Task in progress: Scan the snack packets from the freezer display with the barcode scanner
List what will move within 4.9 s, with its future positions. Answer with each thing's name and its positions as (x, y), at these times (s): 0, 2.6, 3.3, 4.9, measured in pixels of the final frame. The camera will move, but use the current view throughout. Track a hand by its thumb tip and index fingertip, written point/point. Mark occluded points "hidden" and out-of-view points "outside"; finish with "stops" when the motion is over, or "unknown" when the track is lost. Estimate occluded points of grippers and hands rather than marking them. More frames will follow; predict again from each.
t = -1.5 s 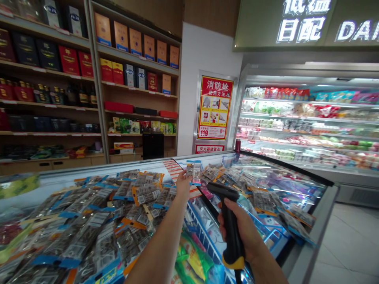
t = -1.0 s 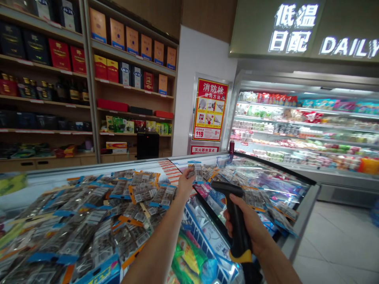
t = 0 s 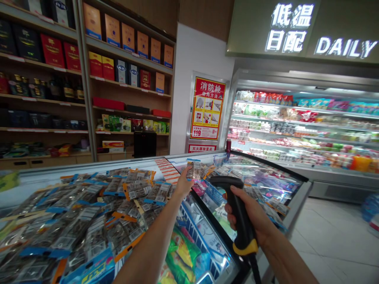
black and yellow barcode scanner: (240, 214) (245, 196) (246, 211) (246, 196)
right hand: (230, 188)/(225, 197) (239, 180)/(236, 186) (237, 190)/(235, 198) (242, 181)/(239, 187)

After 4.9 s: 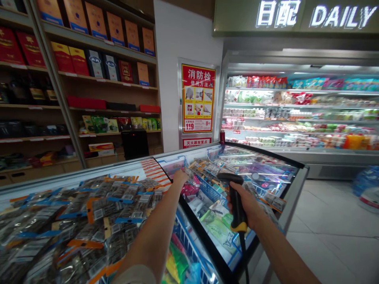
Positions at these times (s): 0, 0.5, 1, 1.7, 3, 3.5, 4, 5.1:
black and yellow barcode scanner: (236, 200) (227, 218) (226, 223) (244, 209) (289, 237) (264, 252) (274, 237) (345, 255)
blue-edged snack packet: (187, 173) (184, 178) (185, 177) (165, 170) hidden hidden hidden hidden
orange-edged snack packet: hidden hidden hidden hidden (220, 188) (200, 182) (180, 176) hidden
left hand: (190, 177)/(188, 174) (184, 182)/(183, 175) (182, 179)/(182, 176) (163, 173)/(163, 172) (220, 189)/(219, 187) unknown
right hand: (230, 183)/(228, 189) (220, 192)/(215, 202) (217, 193)/(212, 206) (234, 187)/(232, 196) (277, 209)/(270, 215) (249, 214)/(245, 225) (262, 208)/(259, 218) (328, 224)/(323, 230)

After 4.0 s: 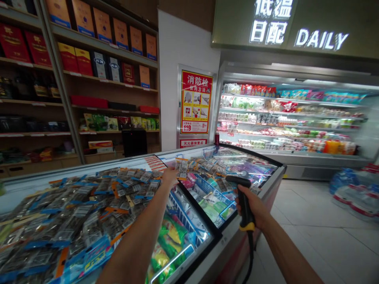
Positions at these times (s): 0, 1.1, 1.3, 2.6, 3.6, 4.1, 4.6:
black and yellow barcode scanner: (244, 202) (286, 213) (285, 212) (218, 213) (213, 207) (206, 201) (222, 189)
clear snack packet with barcode: hidden (235, 182) (225, 182) (189, 171) (186, 172) (185, 170) (163, 169)
left hand: (178, 171)/(178, 170) (243, 191)/(237, 191) (238, 194)/(236, 192) (186, 175)/(185, 173) (184, 176)/(182, 174) (183, 174)/(180, 173) (159, 168)/(160, 166)
right hand: (238, 186)/(236, 192) (279, 196)/(277, 201) (279, 196)/(275, 201) (214, 193)/(210, 200) (209, 188)/(206, 196) (202, 183)/(199, 191) (220, 176)/(220, 182)

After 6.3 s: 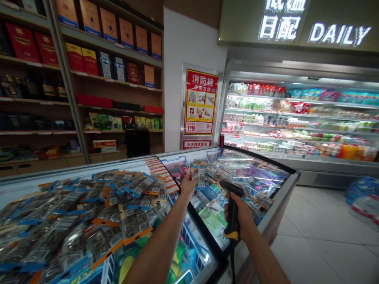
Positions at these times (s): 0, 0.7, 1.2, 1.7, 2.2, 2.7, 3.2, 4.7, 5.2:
black and yellow barcode scanner: (233, 209) (203, 210) (205, 211) (204, 210) (209, 197) (209, 204) (218, 195) (229, 195) (217, 208)
blue-edged snack packet: (198, 177) (179, 172) (179, 172) (183, 172) (185, 170) (184, 168) (179, 167) hidden hidden
orange-edged snack packet: hidden hidden hidden hidden hidden hidden hidden (196, 176) (186, 176)
left hand: (198, 180)/(197, 173) (177, 172)/(176, 168) (178, 172)/(176, 168) (180, 171)/(179, 167) (187, 179)/(184, 165) (185, 179)/(184, 164) (181, 173)/(178, 166) (195, 170)/(193, 167) (184, 168)/(182, 164)
right hand: (230, 192)/(227, 197) (200, 192)/(197, 199) (202, 193)/(199, 200) (201, 192)/(198, 198) (208, 183)/(204, 187) (206, 187)/(201, 194) (217, 182)/(215, 187) (228, 184)/(226, 187) (212, 194)/(209, 198)

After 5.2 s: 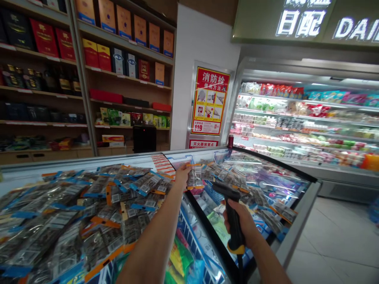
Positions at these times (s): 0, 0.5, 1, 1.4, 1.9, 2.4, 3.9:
black and yellow barcode scanner: (233, 216) (233, 220) (240, 209) (251, 207) (256, 207) (249, 208) (237, 199)
orange-edged snack packet: (194, 176) (192, 174) (175, 167) (144, 177) hidden hidden hidden
left hand: (192, 167)/(191, 163) (189, 164)/(187, 161) (170, 160)/(170, 155) (145, 161)/(142, 155) (215, 170)/(213, 167) (210, 172)/(207, 170) unknown
right hand: (227, 199)/(222, 203) (228, 201)/(222, 206) (239, 195)/(233, 196) (250, 194)/(245, 196) (255, 194)/(250, 196) (249, 196)/(243, 197) (237, 186)/(232, 190)

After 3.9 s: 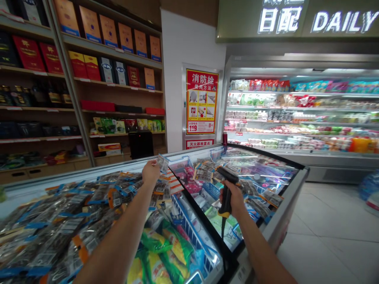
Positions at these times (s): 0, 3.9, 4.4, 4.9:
black and yellow barcode scanner: (227, 192) (245, 197) (260, 200) (255, 205)
right hand: (226, 181)/(223, 184) (243, 185)/(241, 189) (257, 187)/(255, 190) (252, 189)/(249, 193)

